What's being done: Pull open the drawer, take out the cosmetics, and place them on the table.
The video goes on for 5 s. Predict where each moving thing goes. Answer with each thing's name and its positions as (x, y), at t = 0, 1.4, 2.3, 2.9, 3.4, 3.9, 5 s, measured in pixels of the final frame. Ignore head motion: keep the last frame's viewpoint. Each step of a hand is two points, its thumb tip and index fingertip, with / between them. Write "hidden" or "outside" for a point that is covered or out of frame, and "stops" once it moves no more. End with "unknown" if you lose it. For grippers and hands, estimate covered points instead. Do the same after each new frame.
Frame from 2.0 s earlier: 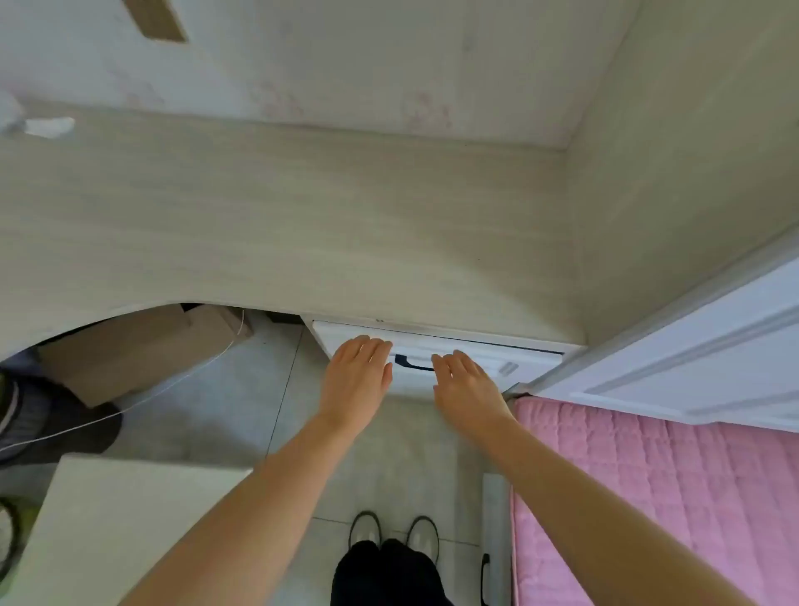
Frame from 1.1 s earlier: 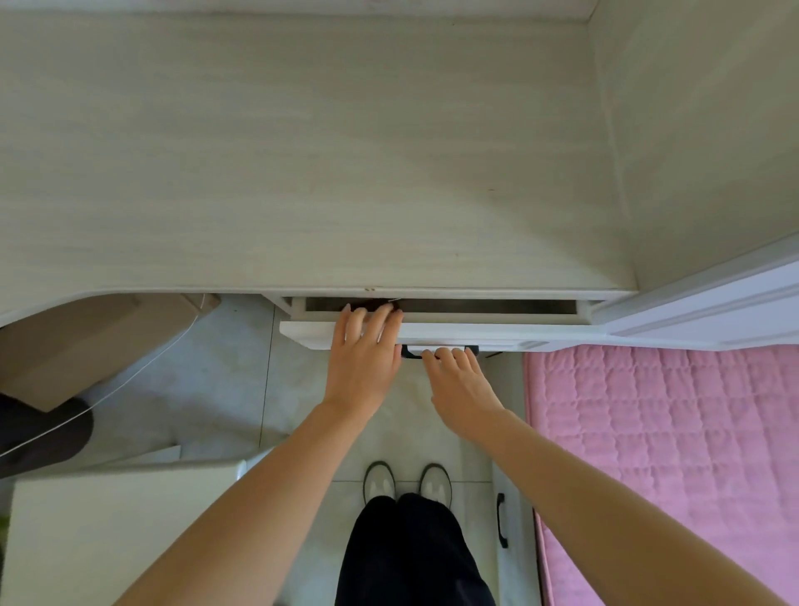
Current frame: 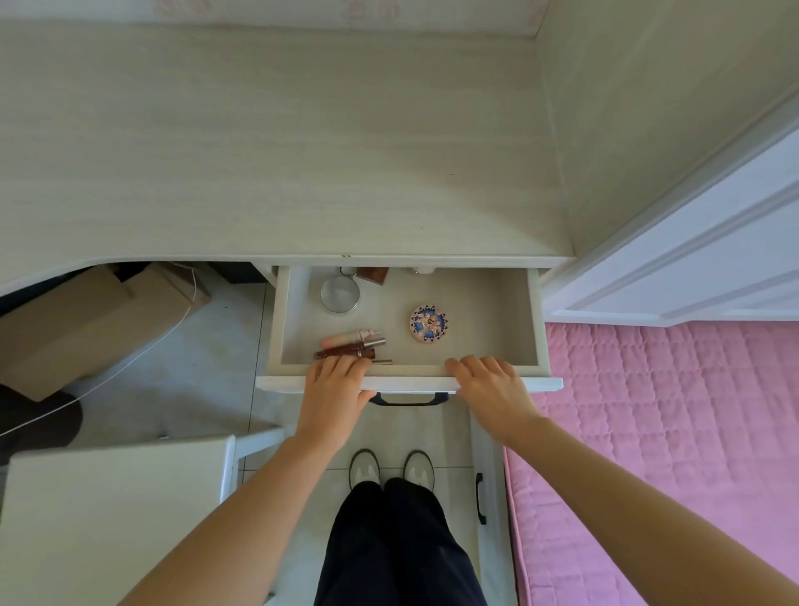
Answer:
white drawer with black handle: (409, 340) (415, 395) stops
round silver compact with ring: (340, 294) (345, 333) (347, 346) (358, 351) (352, 334) (274, 228) (288, 108)
round pink and blue patterned compact: (428, 324) (429, 370) (418, 373) (416, 377) (415, 349) (382, 233) (341, 123)
left hand: (370, 397)/(364, 369) (344, 348)/(340, 329) (356, 350)/(334, 341) (370, 351)/(345, 342) (359, 326)/(355, 328) (298, 224)/(290, 213) (302, 103)/(290, 90)
right hand: (469, 385)/(450, 355) (433, 370)/(443, 357) (413, 386)/(433, 363) (414, 378)/(427, 363) (410, 345)/(424, 327) (377, 230)/(383, 199) (338, 115)/(345, 96)

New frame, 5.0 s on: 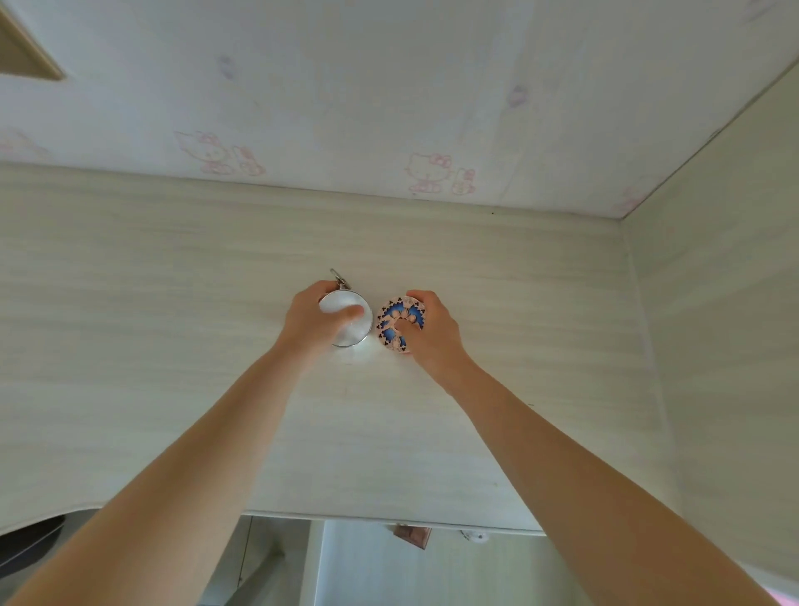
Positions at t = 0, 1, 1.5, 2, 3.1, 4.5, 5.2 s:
square brown eyeshadow palette: (412, 535) (412, 535) (412, 535) (412, 535) (415, 520) (406, 587) (332, 447)
round white floral cosmetic jar: (474, 535) (474, 535) (474, 535) hidden (479, 523) (485, 605) (412, 436)
left hand: (360, 306)/(348, 287) (360, 331)/(348, 294) (357, 364)/(342, 320) (357, 545)/(366, 516) (415, 524)/(389, 501) (416, 598)/(393, 555) (336, 454)/(314, 420)
right hand: (401, 322)/(409, 293) (399, 337)/(407, 295) (419, 367)/(425, 318) (471, 556)/(471, 500) (478, 520)/(498, 507) outside/(488, 568) (393, 439)/(422, 399)

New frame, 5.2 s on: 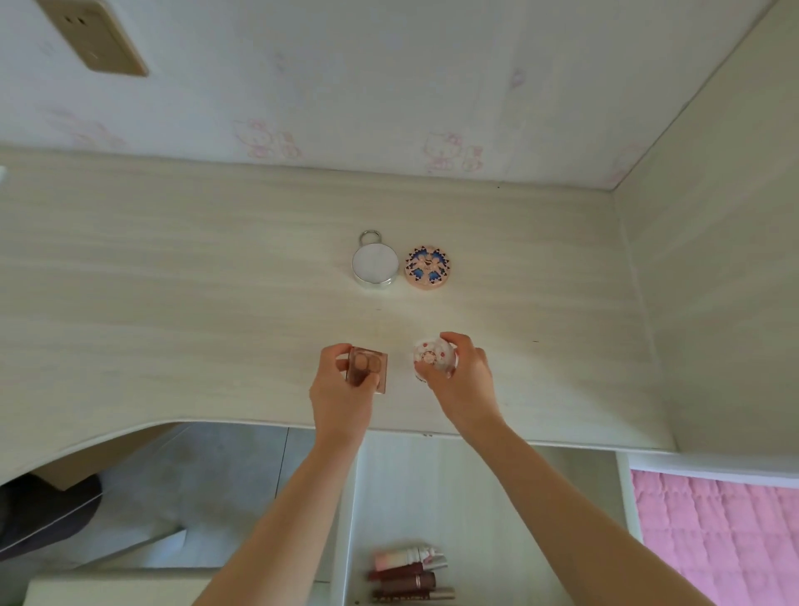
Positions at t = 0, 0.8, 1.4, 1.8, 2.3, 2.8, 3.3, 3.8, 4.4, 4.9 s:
square brown eyeshadow palette: (367, 370) (364, 372) (373, 349) (378, 314) stops
round white floral cosmetic jar: (434, 359) (420, 361) (421, 355) (422, 314) (423, 305) stops
pale pink lip gloss tube: (403, 557) (403, 557) (403, 557) (403, 557) (403, 557) (403, 557) (403, 557) (404, 543) (405, 527) (404, 509)
dark red lettered lip gloss tube: (407, 570) (407, 570) (407, 570) (407, 570) (407, 570) (407, 570) (407, 570) (407, 570) (414, 565) (440, 546)
left hand: (371, 374)/(353, 345) (370, 379)/(346, 357) (383, 363)/(382, 339) (385, 327)/(386, 306) (389, 320)/(390, 301) (382, 386)/(386, 364) (404, 545)/(411, 522) (404, 549)/(410, 543) (395, 529)/(398, 522) (405, 519)/(397, 519)
right hand: (419, 360)/(442, 331) (411, 365)/(429, 338) (407, 373)/(421, 326) (412, 333)/(420, 295) (415, 328)/(423, 285) (451, 388)/(453, 344) (463, 535)/(451, 494) (444, 577)/(427, 560) (444, 565)/(427, 554) (468, 561)/(458, 548)

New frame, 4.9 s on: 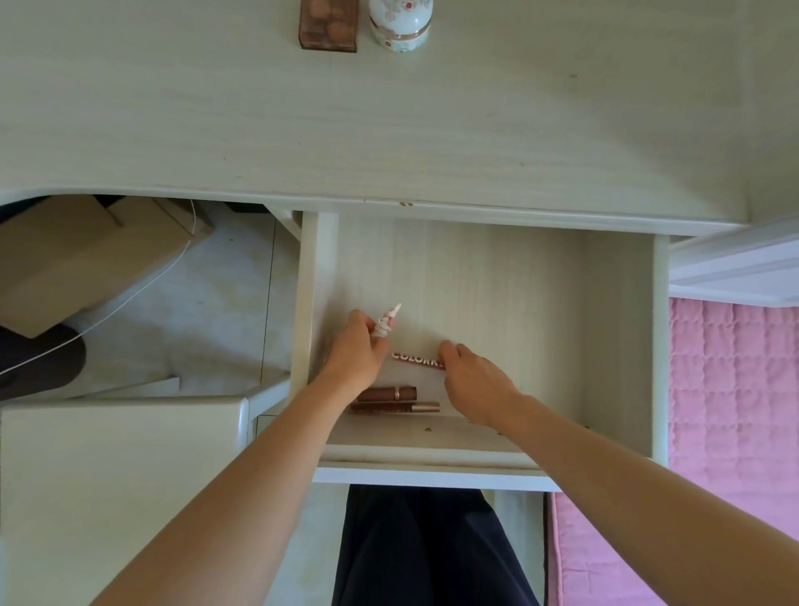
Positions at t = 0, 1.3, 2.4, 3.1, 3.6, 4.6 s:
pale pink lip gloss tube: (383, 326) (384, 350) (419, 285) (475, 53) (488, 16) (471, 10)
thick brown lipstick tube: (387, 394) (394, 361) (452, 298) (507, 61) (511, 1) (513, 18)
dark red lettered lip gloss tube: (424, 362) (396, 405) (550, 307) (564, 77) (540, 14) (539, 22)
slim reddish-brown lip gloss tube: (395, 407) (395, 412) (540, 310) (556, 63) outside (530, 23)
left hand: (384, 332)/(375, 333) (390, 362)/(387, 369) (451, 290)/(456, 293) (510, 49)/(502, 65) (509, 9)/(487, 23) outside
right hand: (455, 372)/(445, 362) (409, 408)/(408, 402) (560, 356)/(542, 333) (562, 109)/(548, 101) (556, 39)/(538, 47) (555, 26)/(546, 35)

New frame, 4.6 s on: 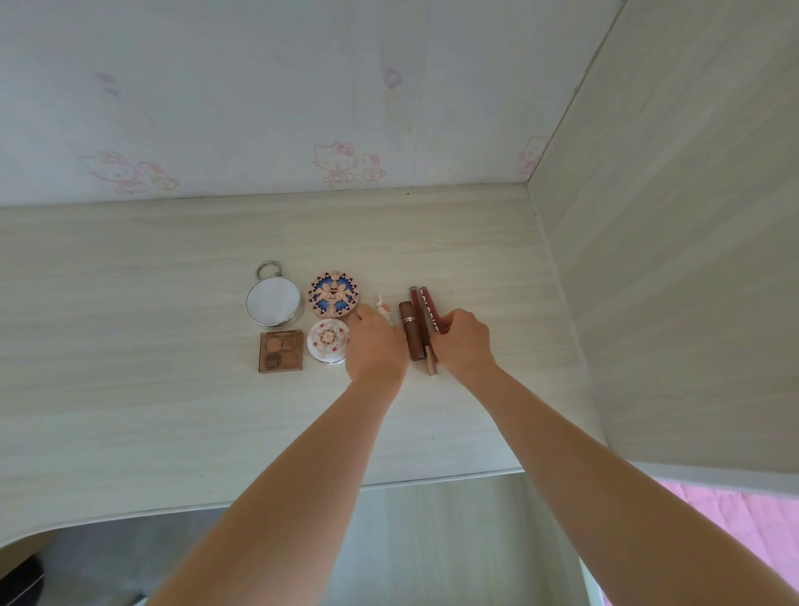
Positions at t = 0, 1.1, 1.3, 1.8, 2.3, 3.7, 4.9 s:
white drawer with black handle: (437, 550) (437, 550) (437, 550) (437, 550) (426, 563) (423, 519) (424, 520)
pale pink lip gloss tube: (383, 315) (392, 327) stops
left hand: (388, 320)/(370, 316) (386, 369)/(383, 342) (378, 405)/(378, 376) outside/(411, 588) outside outside/(397, 578) (337, 567)/(339, 573)
right hand: (440, 331)/(437, 331) (450, 366)/(443, 348) (467, 399)/(457, 367) (518, 605)/(496, 558) outside (502, 592)/(462, 545) (542, 550)/(537, 556)

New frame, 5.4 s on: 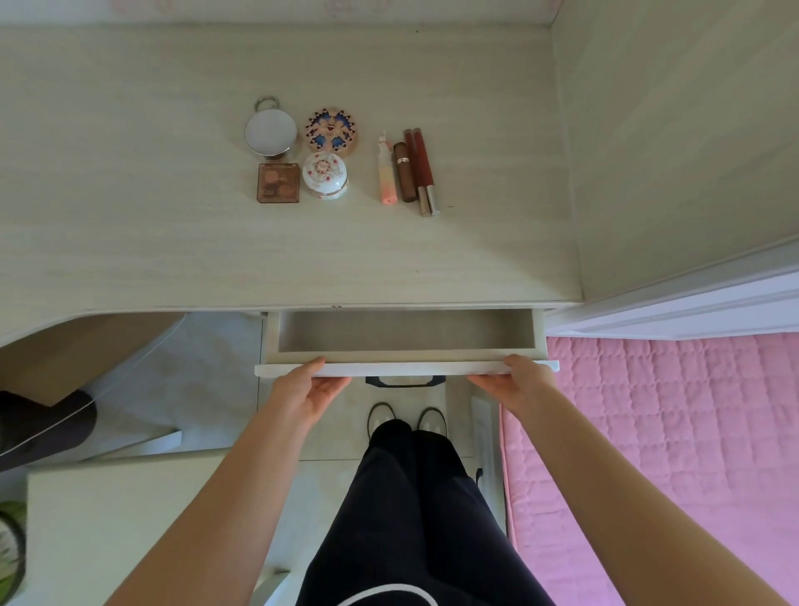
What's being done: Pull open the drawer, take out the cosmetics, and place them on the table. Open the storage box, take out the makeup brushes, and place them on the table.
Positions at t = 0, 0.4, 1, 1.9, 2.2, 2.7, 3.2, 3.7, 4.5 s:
white drawer with black handle: (406, 350) (403, 332) (403, 320) (410, 320) (410, 320) (410, 320) (410, 320) (410, 320) hidden
left hand: (330, 360)/(331, 362) (329, 329)/(330, 334) (326, 318)/(331, 318) (347, 338)/(342, 325) (384, 338)/(390, 325) (434, 370)/(452, 348) (498, 527)/(523, 499) outside outside
right hand: (497, 365)/(501, 359) (495, 333)/(497, 329) (502, 321)/(495, 317) (517, 315)/(508, 312) (507, 321)/(508, 310) (499, 409)/(523, 384) outside outside outside

